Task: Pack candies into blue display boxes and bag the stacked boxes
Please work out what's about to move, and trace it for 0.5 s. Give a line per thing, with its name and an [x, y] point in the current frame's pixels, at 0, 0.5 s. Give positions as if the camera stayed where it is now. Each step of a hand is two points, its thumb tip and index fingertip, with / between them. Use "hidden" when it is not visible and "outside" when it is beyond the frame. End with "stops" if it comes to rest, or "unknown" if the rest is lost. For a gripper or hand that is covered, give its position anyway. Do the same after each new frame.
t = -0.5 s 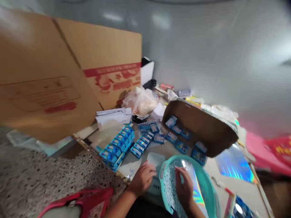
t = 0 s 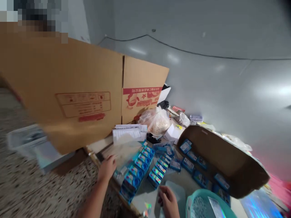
clear plastic bag: [124, 151] [121, 145]
left hand: [115, 158]/[116, 157] [124, 151]/[125, 153]
right hand: [160, 189]/[159, 190] outside

